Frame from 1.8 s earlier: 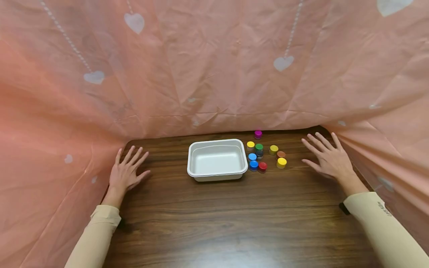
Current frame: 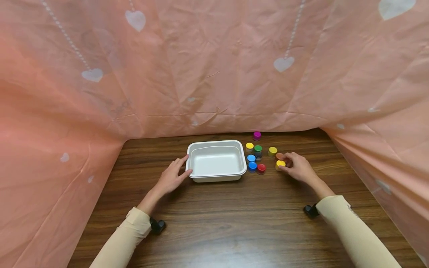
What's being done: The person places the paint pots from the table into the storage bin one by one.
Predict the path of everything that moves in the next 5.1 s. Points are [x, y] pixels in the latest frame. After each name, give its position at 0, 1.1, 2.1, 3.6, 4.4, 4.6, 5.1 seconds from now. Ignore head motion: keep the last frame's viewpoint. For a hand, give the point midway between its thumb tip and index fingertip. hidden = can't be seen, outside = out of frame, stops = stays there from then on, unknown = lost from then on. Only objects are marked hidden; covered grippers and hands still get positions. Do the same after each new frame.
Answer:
yellow paint pot: [280, 165] [281, 166] [278, 157] [257, 148] [244, 143] [241, 143] [227, 144]
right hand: [284, 165] [285, 164] [281, 155] [261, 148] [244, 143] [241, 143] [228, 143]

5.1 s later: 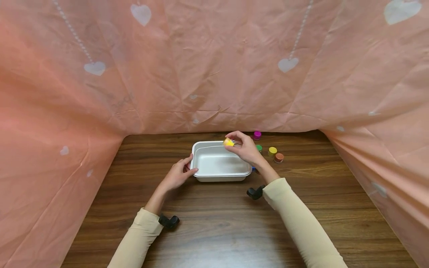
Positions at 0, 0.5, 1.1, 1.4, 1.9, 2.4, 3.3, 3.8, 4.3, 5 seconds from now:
yellow paint pot: [229, 143] [216, 143] [207, 146] [205, 148] [204, 150] [204, 152] [205, 158] stops
right hand: [229, 142] [218, 142] [210, 145] [207, 146] [206, 150] [206, 153] [208, 158] [208, 159] [208, 156] [214, 153]

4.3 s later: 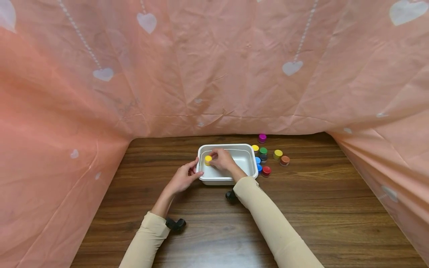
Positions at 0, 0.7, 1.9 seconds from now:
right hand: [213, 159] [219, 155] [285, 145]

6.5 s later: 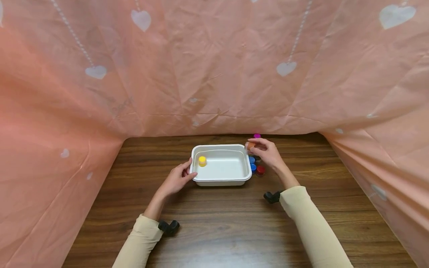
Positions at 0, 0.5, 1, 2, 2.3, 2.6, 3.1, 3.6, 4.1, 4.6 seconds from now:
brown paint pot: [251, 146] [244, 147] [236, 149] [219, 153] [213, 155] [210, 156] [205, 161] [204, 164] stops
right hand: [253, 145] [245, 146] [237, 149] [222, 151] [215, 154] [210, 157] [208, 162] [206, 165] stops

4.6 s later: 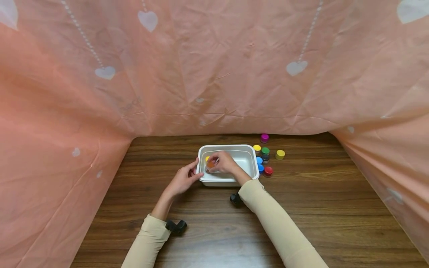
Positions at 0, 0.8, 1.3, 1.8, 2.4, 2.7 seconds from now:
right hand: [212, 168] [212, 167] [219, 161] [242, 156] [272, 160] [273, 163]

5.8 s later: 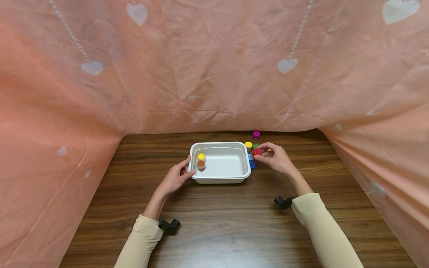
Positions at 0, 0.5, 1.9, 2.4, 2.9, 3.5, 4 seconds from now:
red paint pot: [257, 153] [250, 151] [232, 152] [224, 155] [214, 157] [211, 160] [207, 164]
right hand: [260, 153] [252, 147] [233, 152] [224, 155] [215, 156] [212, 161] [208, 166]

